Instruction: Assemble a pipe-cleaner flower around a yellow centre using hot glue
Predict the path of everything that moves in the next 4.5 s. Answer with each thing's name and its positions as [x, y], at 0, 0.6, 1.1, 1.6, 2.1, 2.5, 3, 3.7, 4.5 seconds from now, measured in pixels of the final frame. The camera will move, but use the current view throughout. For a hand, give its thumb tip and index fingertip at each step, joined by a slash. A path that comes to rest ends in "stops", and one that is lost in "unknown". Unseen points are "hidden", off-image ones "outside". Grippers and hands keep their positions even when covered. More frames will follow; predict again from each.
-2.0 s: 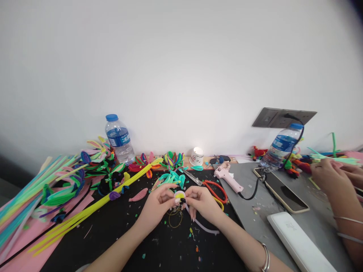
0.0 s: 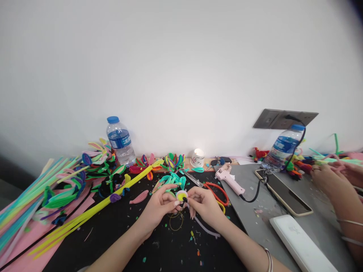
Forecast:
yellow flower centre with pale pink pipe cleaner: [181, 196] [180, 200] [178, 203] [177, 205] [190, 186] stops
left hand: [181, 201]/[178, 188] [179, 205]/[179, 193] [175, 212]/[180, 195] [173, 214]/[181, 197] [169, 209]/[177, 194] [173, 195]/[175, 187] [175, 192]/[176, 197] [174, 190]/[173, 190] [175, 196]/[175, 200]
right hand: [184, 197]/[186, 200] [183, 202]/[185, 204] [181, 205]/[183, 207] [180, 208]/[182, 210] [192, 191]/[194, 193] [194, 188]/[196, 190] stops

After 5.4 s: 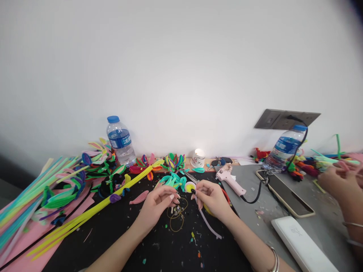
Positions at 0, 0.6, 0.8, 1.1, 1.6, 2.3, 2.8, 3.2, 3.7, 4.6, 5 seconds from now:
yellow flower centre with pale pink pipe cleaner: [190, 187] [190, 188] [190, 187] [189, 188] [189, 189] [189, 189] [189, 189] [189, 189] [189, 189] [186, 194] [182, 207]
left hand: [176, 195]/[177, 194] [177, 197]/[177, 196] [176, 196]/[177, 195] [175, 193]/[179, 192] [177, 195]/[174, 198] [175, 191]/[175, 197] [176, 193]/[176, 196] [177, 192]/[176, 195] [177, 193]/[176, 195] [176, 196]/[176, 188] [182, 208]/[186, 200]
right hand: [193, 190]/[195, 193] [193, 191]/[194, 193] [193, 191]/[194, 193] [192, 191]/[194, 194] [192, 192]/[194, 194] [191, 192]/[194, 194] [191, 192]/[194, 195] [191, 192]/[194, 195] [191, 191]/[193, 195] [189, 197]/[191, 198] [185, 209]/[186, 211]

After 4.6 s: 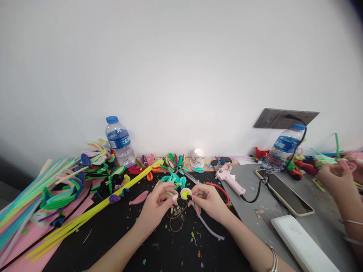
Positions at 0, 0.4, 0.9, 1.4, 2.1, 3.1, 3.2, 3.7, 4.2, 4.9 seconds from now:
yellow flower centre with pale pink pipe cleaner: [185, 194] [181, 207] [181, 209] [181, 209] [174, 196] [182, 221] [182, 223] [176, 199] stops
pink hot glue gun: [228, 178] [228, 178] [228, 178] [228, 178] [228, 178] [228, 178] [228, 178] [227, 174] [227, 171] [206, 186]
left hand: [176, 196]/[176, 188] [182, 208]/[185, 200] [183, 208]/[185, 201] [181, 206]/[184, 201] [174, 194]/[174, 189] [185, 216]/[184, 218] [186, 218]/[184, 220] [178, 195]/[175, 194] [177, 196]/[173, 192] [176, 194]/[170, 190]
right hand: [189, 197]/[191, 198] [185, 209]/[186, 211] [184, 210]/[186, 213] [185, 209]/[187, 212] [190, 200]/[189, 198] [203, 180]/[204, 180] [203, 181]/[203, 180] [228, 181]/[232, 175] [228, 177]/[232, 171] [202, 193]/[201, 193]

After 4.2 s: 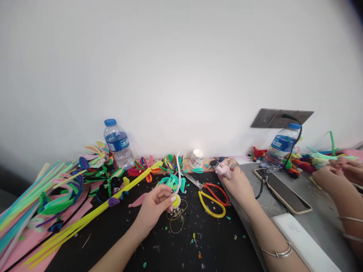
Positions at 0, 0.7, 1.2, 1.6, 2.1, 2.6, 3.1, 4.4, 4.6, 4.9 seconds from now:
yellow flower centre with pale pink pipe cleaner: [176, 201] [175, 199] [175, 199] [175, 199] [174, 199] [173, 197] [171, 195] [174, 198] [173, 196] [172, 196]
pink hot glue gun: [226, 171] [205, 187] stops
left hand: [177, 197]/[172, 194] [175, 195]/[170, 192] [176, 196]/[171, 192] [176, 196]/[171, 192] [175, 194]/[170, 192] [173, 192]/[168, 190] [171, 191]/[167, 188] [174, 194]/[170, 192] [172, 193]/[168, 190] [171, 192]/[167, 189]
right hand: [227, 177]/[230, 171] [201, 193]/[200, 194] [199, 195]/[197, 195] [198, 194]/[195, 194] [199, 193]/[196, 195] [199, 193]/[193, 194] [200, 199]/[198, 197] [200, 195]/[194, 194] [200, 195]/[195, 194] [201, 198]/[199, 195]

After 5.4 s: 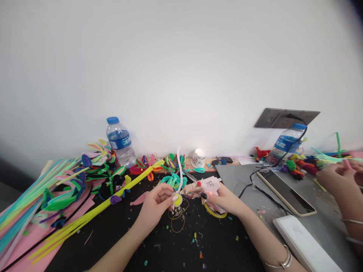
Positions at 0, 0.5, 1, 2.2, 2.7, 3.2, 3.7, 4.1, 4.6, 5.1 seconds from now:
pink hot glue gun: [207, 187] [208, 185] [210, 184] [210, 184] [207, 186] [210, 184] [208, 186] [213, 181] [207, 187] [213, 181]
right hand: [202, 197]/[197, 195] [203, 194]/[198, 192] [203, 191]/[201, 194] [203, 190]/[205, 192] [202, 194]/[202, 194] [204, 191]/[204, 192] [202, 193]/[202, 193] [205, 187]/[204, 186] [202, 196]/[200, 195] [206, 186]/[204, 186]

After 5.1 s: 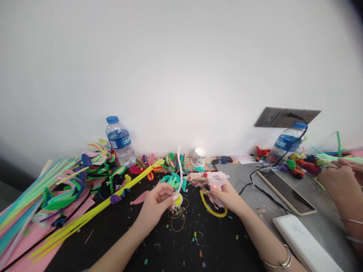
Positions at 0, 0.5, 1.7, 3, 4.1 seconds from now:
pink hot glue gun: [213, 181] [214, 181] [226, 173] [229, 178] [229, 178]
right hand: [206, 186]/[204, 185] [206, 185]/[205, 185] [229, 177]/[233, 177] [198, 194]/[195, 196] [193, 203]/[187, 203]

